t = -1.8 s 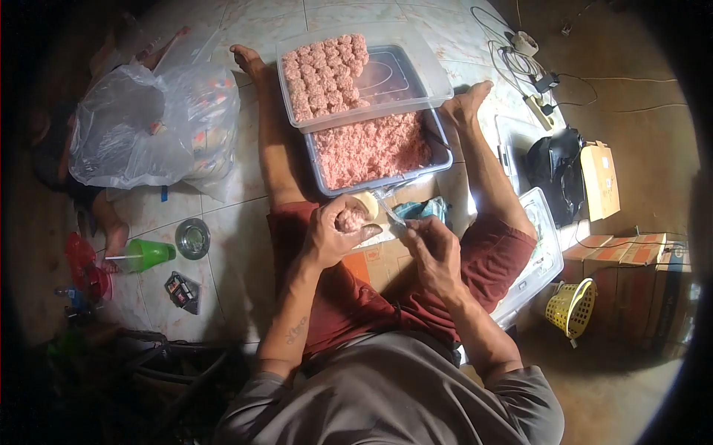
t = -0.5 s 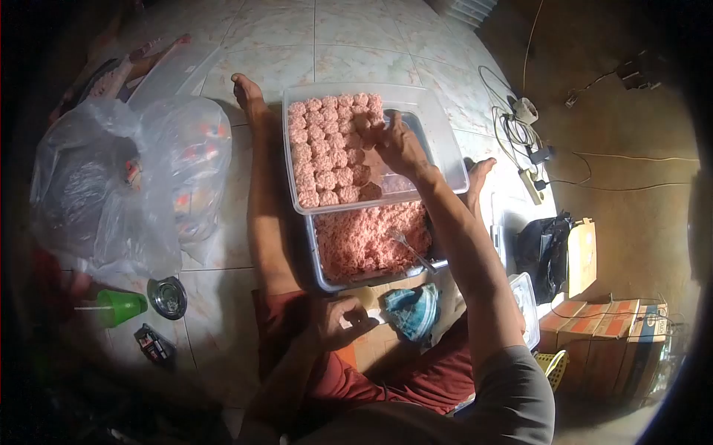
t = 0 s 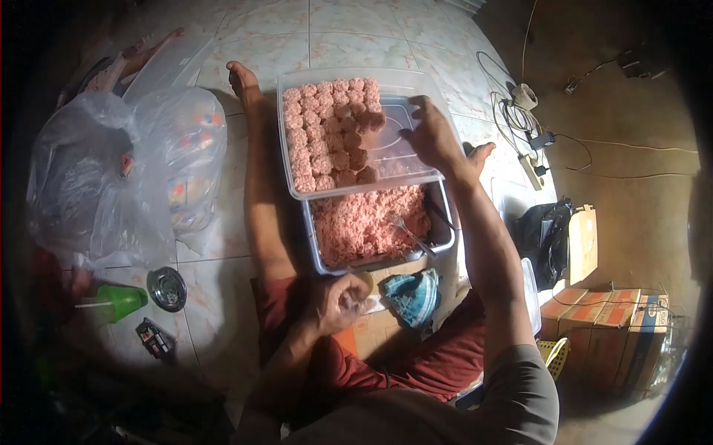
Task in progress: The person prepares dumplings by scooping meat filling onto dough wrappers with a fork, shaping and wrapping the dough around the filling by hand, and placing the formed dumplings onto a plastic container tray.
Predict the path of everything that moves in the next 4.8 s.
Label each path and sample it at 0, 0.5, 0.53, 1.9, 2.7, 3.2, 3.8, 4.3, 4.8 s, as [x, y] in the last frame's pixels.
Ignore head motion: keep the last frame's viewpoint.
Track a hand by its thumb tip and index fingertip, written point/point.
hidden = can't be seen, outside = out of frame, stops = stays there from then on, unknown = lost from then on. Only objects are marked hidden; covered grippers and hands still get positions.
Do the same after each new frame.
metal fork: [411, 235] hidden hidden [393, 304] [373, 226] [363, 228] [358, 249] [393, 290] [379, 309]
round dumpling wrapper with meat filling: hidden hidden hidden hidden [359, 284] [358, 289] [363, 317] [365, 274] [324, 290]
left hand: [370, 303]/[362, 297] [366, 303]/[358, 281] [372, 310]/[363, 283] [312, 303]/[388, 292] [356, 299]/[355, 292] [370, 306]/[363, 299] [357, 301]/[362, 299] [293, 270]/[362, 249] [277, 271]/[331, 258]
right hand: [401, 112]/[407, 100] [404, 221]/[411, 219] [409, 219]/[415, 218] [404, 312]/[401, 305] [382, 221]/[377, 224] [367, 229]/[365, 229] [370, 240]/[372, 238] [397, 290]/[394, 280] [404, 313]/[389, 296]

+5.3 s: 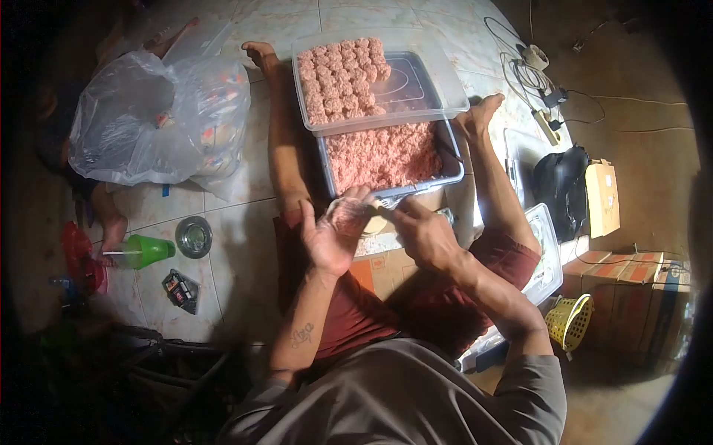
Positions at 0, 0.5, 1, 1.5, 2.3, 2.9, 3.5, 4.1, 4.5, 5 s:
metal fork: [381, 205] [346, 163] [381, 216] [366, 240] [370, 211] [402, 218] [400, 234] [382, 249] [399, 250] [395, 233]
round dumpling wrapper with meat filling: [349, 214] [337, 233] [346, 225] [343, 219] [348, 240] [351, 221] [346, 224] [362, 234] [345, 237] [357, 228]
left hand: [300, 200]/[355, 188] [289, 221]/[328, 210] [296, 203]/[356, 201] [303, 205]/[350, 190] [367, 249]/[363, 217] [376, 236]/[360, 216] [377, 240]/[363, 210] [388, 249]/[381, 230] [376, 261]/[364, 225] [390, 247]/[372, 220]
right hand: [404, 230]/[380, 212] [357, 159]/[355, 162] [400, 221]/[384, 213] [381, 250]/[378, 246] [373, 227]/[368, 219] [410, 236]/[402, 231] [405, 249]/[396, 254] [385, 261]/[378, 258] [402, 266]/[392, 265] [416, 247]/[409, 235]

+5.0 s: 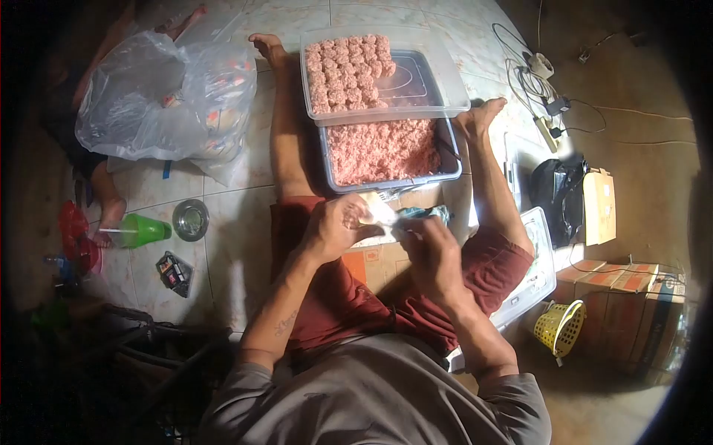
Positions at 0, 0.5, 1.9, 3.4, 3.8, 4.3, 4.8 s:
metal fork: [390, 221] [377, 229] [393, 219] [485, 169] [394, 148] [378, 156] [361, 164]
round dumpling wrapper with meat filling: [353, 217] [352, 221] [363, 212] [386, 102] stops
round dumpling wrapper with meat filling: hidden hidden hidden hidden [371, 204] [368, 204] [364, 226]
left hand: [384, 236]/[368, 209] [379, 223]/[360, 214] [391, 220]/[384, 209] [412, 82]/[412, 62] [366, 220]/[372, 212] [382, 227]/[377, 220] [366, 220]/[372, 214]
right hand: [410, 236]/[404, 224] [402, 242]/[398, 234] [411, 233]/[412, 227] [493, 185]/[493, 180] [409, 147]/[407, 149] [371, 147]/[369, 150] [373, 159]/[373, 157]

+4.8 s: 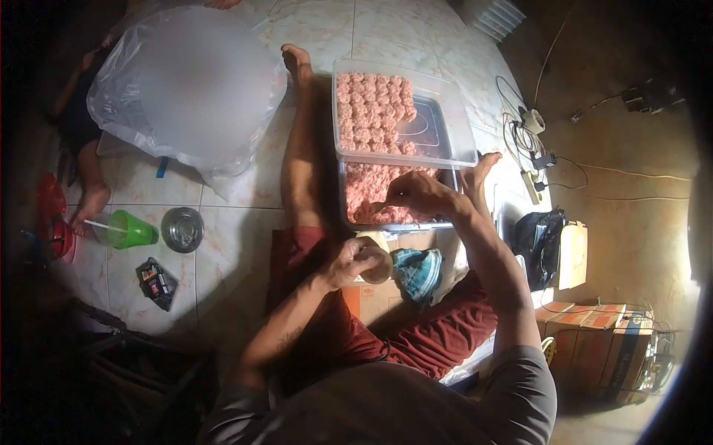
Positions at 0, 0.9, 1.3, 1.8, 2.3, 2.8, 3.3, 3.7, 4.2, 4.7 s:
metal fork: [380, 206] [420, 217] [419, 218] [408, 244] [407, 248] [416, 247] [404, 255] [414, 252] [402, 254] [397, 253]
round dumpling wrapper with meat filling: [375, 265] [349, 251] [363, 265] [372, 236] [376, 244] [395, 263] [362, 238] [375, 240] [376, 246] [378, 238]
left hand: [380, 260]/[384, 254] [324, 227]/[357, 228] [345, 237]/[378, 246] [335, 203]/[388, 211] [339, 216]/[388, 217] [370, 225]/[391, 225] [381, 248]/[370, 229] [401, 253]/[385, 236] [410, 262]/[391, 239] [410, 255]/[394, 232]
right hand: [393, 203]/[392, 200] [442, 229]/[435, 219] [432, 212]/[429, 213] [420, 268]/[422, 248] [422, 270]/[409, 251] [406, 260]/[402, 257] [408, 270]/[396, 268] [420, 266]/[412, 258] [413, 272]/[405, 261] [402, 270]/[395, 260]

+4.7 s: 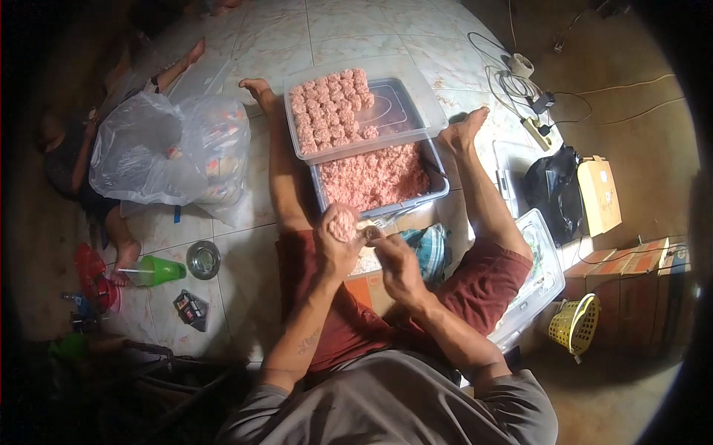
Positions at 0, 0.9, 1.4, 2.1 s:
metal fork: [372, 236] [377, 231] [341, 182] [367, 230]
round dumpling wrapper with meat filling: [342, 226] [326, 232] [315, 268] [331, 234]
left hand: [379, 235]/[358, 216] [363, 246]/[336, 220] [341, 276]/[327, 267] [351, 241]/[339, 234]
right hand: [381, 252]/[372, 243] [393, 251]/[386, 239] [348, 180]/[353, 184] [400, 236]/[400, 235]

